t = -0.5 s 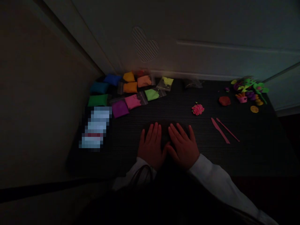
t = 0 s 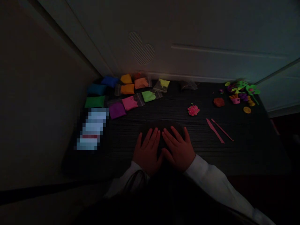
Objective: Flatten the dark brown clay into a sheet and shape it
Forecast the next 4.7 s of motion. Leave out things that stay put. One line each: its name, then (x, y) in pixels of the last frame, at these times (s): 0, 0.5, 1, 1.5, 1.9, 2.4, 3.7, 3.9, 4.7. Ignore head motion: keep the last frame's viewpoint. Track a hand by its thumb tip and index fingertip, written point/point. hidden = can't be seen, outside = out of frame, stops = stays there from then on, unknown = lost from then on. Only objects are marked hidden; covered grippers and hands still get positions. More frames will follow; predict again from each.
dark brown clay strip: (163, 128) (162, 127) (163, 127) (163, 127) (163, 128) (163, 129) (157, 129) stops
left hand: (164, 149)/(161, 132) (164, 151)/(163, 133) (165, 150)/(163, 133) (166, 151)/(164, 133) (166, 150)/(162, 132) (167, 149)/(157, 130) (152, 142)/(142, 126) (152, 142)/(142, 126) (150, 142)/(139, 126)
right hand: (163, 150)/(162, 133) (164, 148)/(162, 134) (164, 147)/(163, 133) (165, 147)/(163, 134) (166, 146)/(165, 133) (168, 145)/(168, 131) (170, 143)/(175, 127) (166, 142)/(169, 126) unknown

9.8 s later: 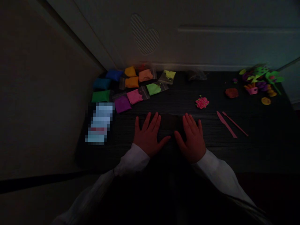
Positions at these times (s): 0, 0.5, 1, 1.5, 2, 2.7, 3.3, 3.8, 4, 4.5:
dark brown clay strip: (168, 122) (169, 122) (170, 122) (171, 121) (172, 122) (174, 121) (175, 121) (176, 121) stops
left hand: (169, 136)/(161, 116) (172, 136)/(162, 115) (173, 137)/(164, 115) (174, 136)/(165, 116) (175, 136)/(167, 116) (178, 135)/(169, 115) (180, 135)/(172, 116) (182, 136)/(174, 117) (182, 136)/(174, 117) (182, 137)/(176, 118)

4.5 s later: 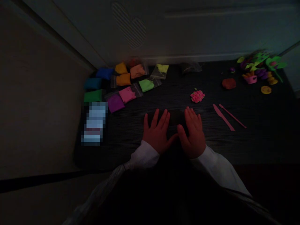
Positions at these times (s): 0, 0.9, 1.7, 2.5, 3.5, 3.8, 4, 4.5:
dark brown clay strip: (172, 117) (158, 121) (158, 123) (159, 124) (161, 123) stops
left hand: (178, 133)/(171, 114) (150, 128)/(144, 115) (148, 129)/(146, 119) stops
right hand: (180, 128)/(184, 110) (170, 130)/(171, 115) (167, 133)/(168, 116) (170, 130)/(171, 115) (172, 128)/(174, 113) (177, 128)/(179, 111) stops

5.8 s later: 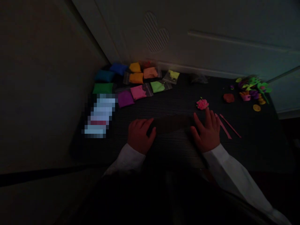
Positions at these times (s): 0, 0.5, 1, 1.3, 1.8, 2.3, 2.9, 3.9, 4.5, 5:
dark brown clay strip: (170, 122) (170, 123) (170, 123) (169, 123) (165, 124) stops
left hand: (154, 128)/(153, 119) (154, 128)/(153, 119) (154, 128)/(153, 119) (144, 132)/(147, 123) (133, 131)/(138, 125) (136, 132)/(138, 126) (137, 132)/(139, 125) (142, 135)/(148, 128) (145, 137)/(150, 127) (139, 134)/(144, 124)
right hand: (189, 128)/(192, 114) (187, 129)/(189, 116) (188, 128)/(191, 116) (188, 128)/(194, 114) (145, 148)/(149, 128) stops

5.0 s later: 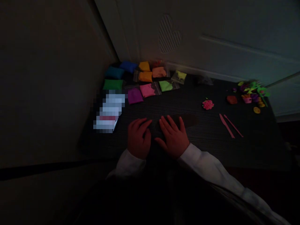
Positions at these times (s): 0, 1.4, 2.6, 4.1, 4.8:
left hand: (148, 130)/(153, 121) (148, 128)/(149, 120) (157, 134)/(161, 124) stops
right hand: (157, 139)/(159, 121) (153, 142)/(155, 124) (162, 135)/(164, 119) (166, 133)/(170, 118) (170, 131)/(175, 116)

